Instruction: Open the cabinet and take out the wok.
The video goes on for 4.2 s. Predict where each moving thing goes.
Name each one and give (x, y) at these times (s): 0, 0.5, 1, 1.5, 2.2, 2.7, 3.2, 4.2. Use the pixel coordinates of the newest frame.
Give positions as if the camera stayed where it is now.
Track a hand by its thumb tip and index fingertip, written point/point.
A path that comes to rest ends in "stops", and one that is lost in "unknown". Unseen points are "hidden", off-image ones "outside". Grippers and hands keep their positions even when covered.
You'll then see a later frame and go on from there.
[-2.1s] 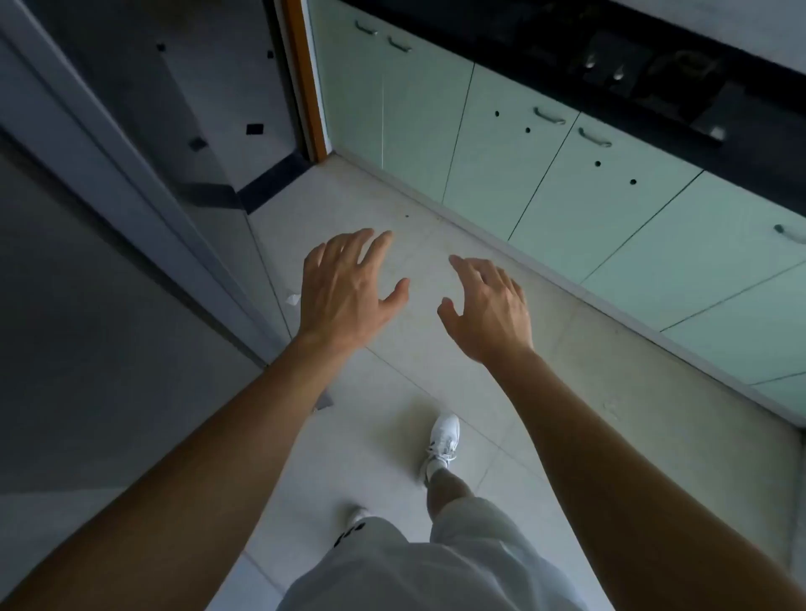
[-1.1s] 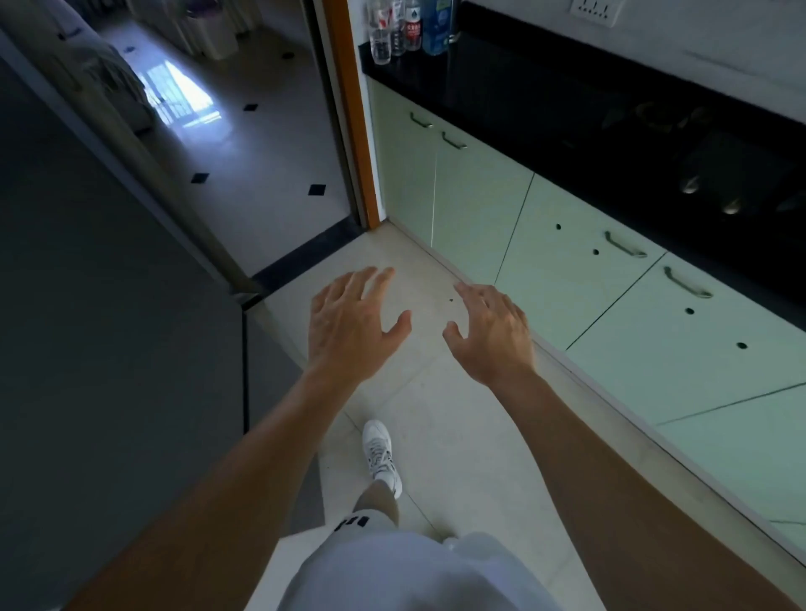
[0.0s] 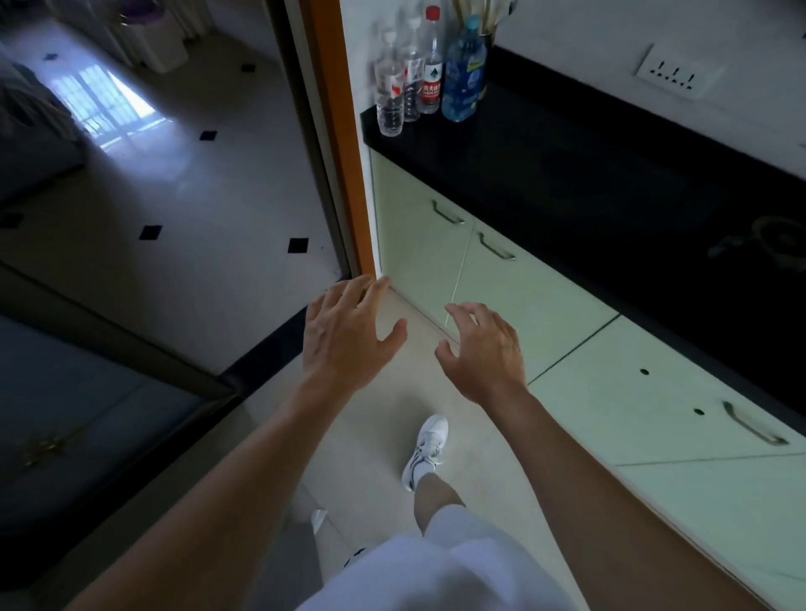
pale green cabinet door: (419, 246) (419, 246) (419, 246) (419, 246) (419, 246) (412, 246) (374, 244) (365, 242)
pale green cabinet door: (531, 300) (531, 300) (531, 300) (531, 300) (531, 300) (523, 311) (515, 348) (514, 330)
left hand: (405, 321)/(381, 281) (402, 189)/(382, 170) (426, 175)/(425, 158) (431, 204)/(438, 198) (446, 237)/(453, 218) (415, 243)/(432, 226) (357, 256)/(357, 247) (368, 269)/(382, 238)
right hand: (445, 342)/(452, 309) (432, 210)/(438, 190) (457, 229)/(470, 216) (453, 241)/(474, 233) (463, 254)/(488, 243) (448, 285)/(468, 270) (431, 352)/(466, 342) (423, 308)/(459, 302)

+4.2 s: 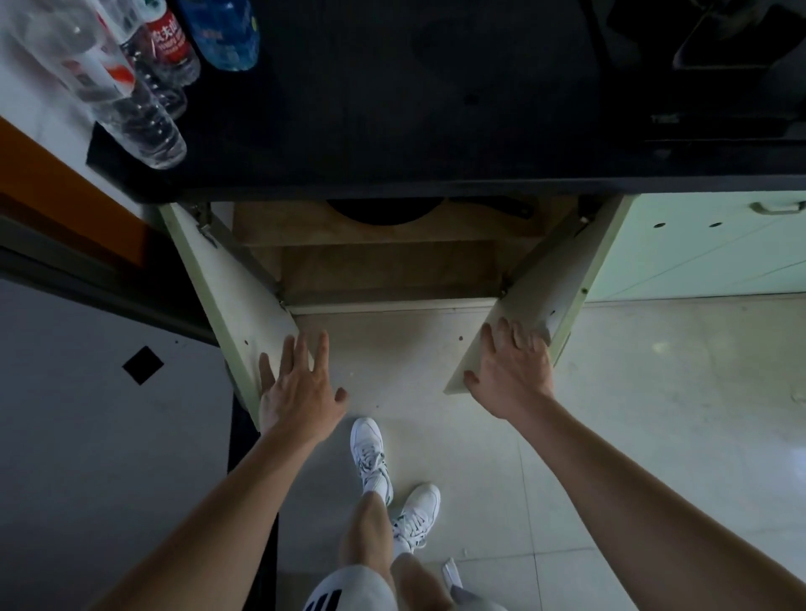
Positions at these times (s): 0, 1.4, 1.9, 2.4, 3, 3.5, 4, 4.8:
black wok with long handle: (385, 209) (385, 209) (385, 209) (385, 209) (403, 206) (412, 219) (416, 220) (431, 280)
pale green cabinet door: (237, 309) (212, 341) stops
pale green cabinet door: (554, 296) (584, 308) stops
left hand: (344, 383)/(319, 327) (390, 335)/(377, 304) (471, 272)/(472, 235) (483, 246)/(497, 201) (468, 241)/(469, 242) (456, 263)/(461, 265) (450, 261)/(454, 261) (456, 387)/(462, 385)
right hand: (462, 370)/(487, 322) (508, 342)/(525, 306) (508, 253)/(525, 231) (504, 217)/(516, 203) (470, 257)/(476, 256) (449, 303)/(452, 304) (430, 279)/(437, 291) (430, 398)/(432, 432)

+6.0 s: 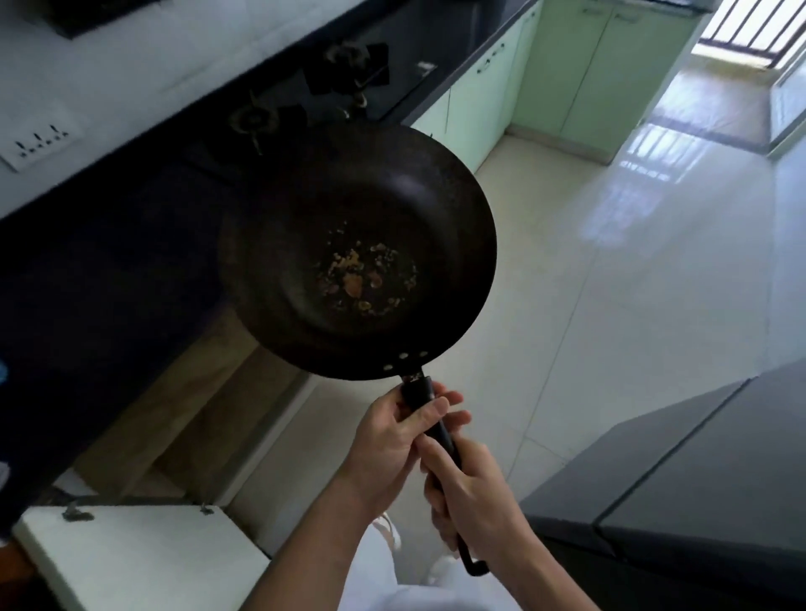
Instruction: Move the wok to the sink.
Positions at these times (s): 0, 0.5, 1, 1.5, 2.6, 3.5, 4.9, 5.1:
black wok with long handle: (359, 252) (444, 107) (561, 58) (671, 13) outside outside outside outside
left hand: (444, 404)/(447, 390) (475, 244)/(479, 246) (558, 179)/(558, 185) (656, 113)/(653, 122) (658, 0)/(657, 7) outside outside outside
right hand: (419, 445)/(430, 477) (445, 267)/(440, 282) (530, 187)/(523, 199) (635, 118)/(632, 124) (645, 2)/(644, 4) outside outside outside

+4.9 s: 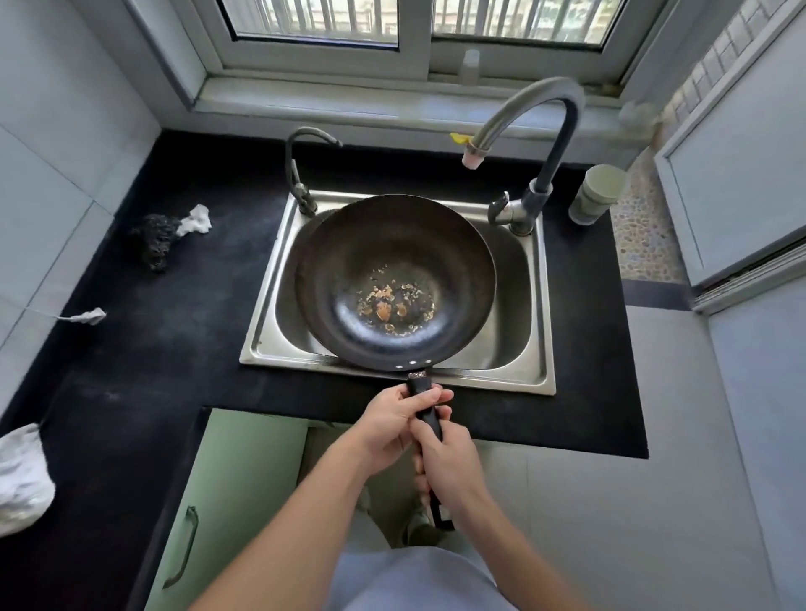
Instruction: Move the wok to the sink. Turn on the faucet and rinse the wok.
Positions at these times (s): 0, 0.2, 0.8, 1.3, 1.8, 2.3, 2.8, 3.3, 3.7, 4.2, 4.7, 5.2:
left hand: (439, 393)/(443, 393) (432, 388)/(435, 387) (410, 397)/(413, 398) (403, 392)/(410, 399) (397, 380)/(403, 395) (394, 380)/(402, 389) stops
right hand: (414, 424)/(411, 451) (406, 415)/(401, 438) (385, 414)/(375, 436) (385, 407)/(371, 426) (381, 393)/(365, 413) (423, 395)/(426, 406) (500, 251)/(523, 220) (500, 234)/(511, 195) (502, 233)/(510, 194) (496, 233)/(501, 194) stops

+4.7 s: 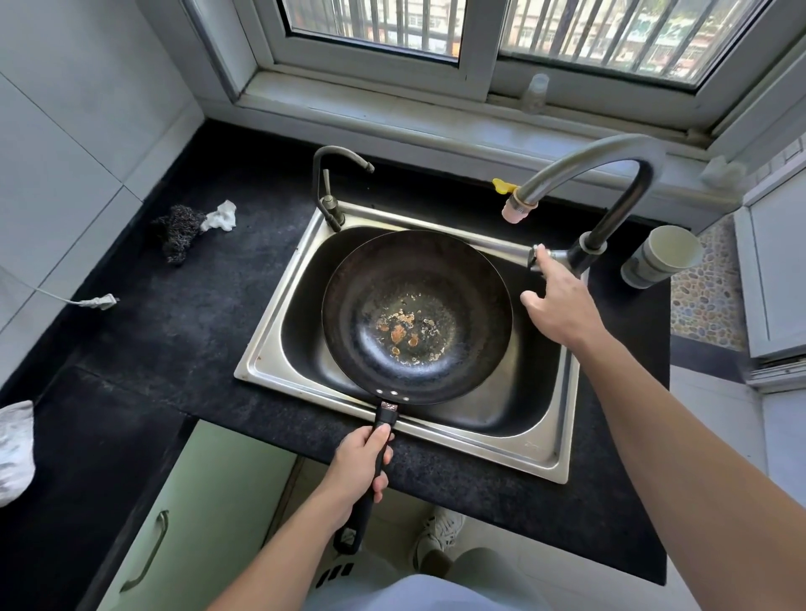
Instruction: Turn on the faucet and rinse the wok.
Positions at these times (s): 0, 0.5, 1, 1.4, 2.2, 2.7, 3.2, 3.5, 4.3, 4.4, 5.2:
black wok with long handle: (417, 316) (417, 316) (415, 318) (409, 318) (401, 322) (405, 327) (397, 312) (398, 335) (391, 318) (399, 329) (371, 309)
left hand: (387, 427)/(395, 443) (387, 428)/(395, 444) (387, 426)/(394, 444) (393, 432)/(397, 446) (396, 441)/(404, 452) (398, 448)/(409, 457) (396, 448)/(410, 448) (399, 475)/(409, 471) (404, 448)/(413, 455) (408, 461)/(416, 467) (401, 442)/(410, 443)
right hand: (528, 295)/(541, 247) (525, 294)/(539, 247) (522, 297)/(538, 249) (491, 410)/(502, 376) (350, 467)/(347, 469) (370, 457)/(351, 487) (374, 459)/(354, 493) (375, 485)/(356, 524) (378, 462)/(366, 495) (383, 473)/(371, 506) (377, 455)/(372, 492)

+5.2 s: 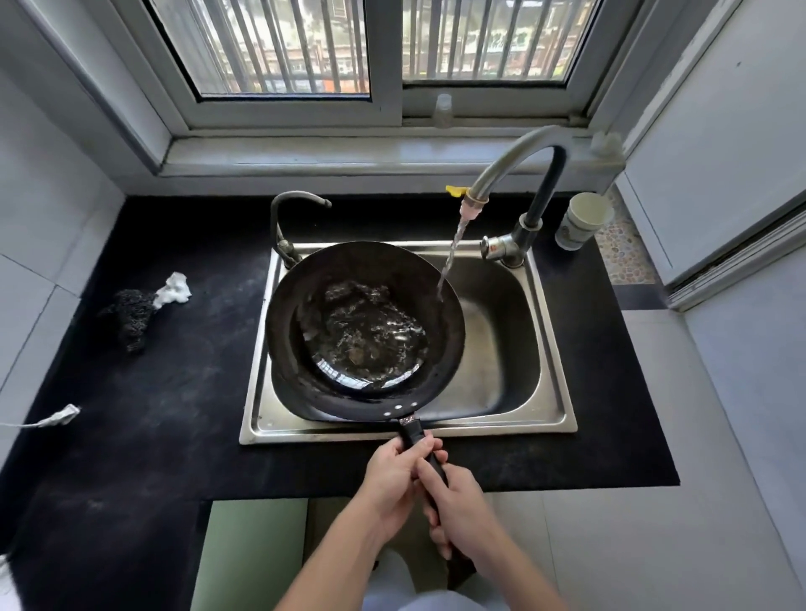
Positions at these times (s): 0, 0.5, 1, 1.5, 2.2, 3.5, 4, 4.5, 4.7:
black wok with long handle: (365, 331) (356, 338) (377, 343) (421, 335) (424, 337) (387, 325) (394, 339) (378, 327) (377, 341)
left hand: (432, 445)/(438, 443) (427, 450)/(431, 448) (455, 453)/(457, 448) (487, 440)/(498, 437) (489, 449)/(499, 443) (452, 437)/(460, 429) (458, 452)/(465, 446) (439, 440)/(445, 438) (443, 452)/(447, 450)
right hand: (415, 464)/(422, 500) (413, 467)/(421, 502) (439, 474)/(447, 508) (476, 462)/(481, 487) (476, 469)/(482, 498) (439, 458)/(441, 481) (445, 472)/(448, 500) (424, 459)/(426, 486) (426, 471)/(429, 501)

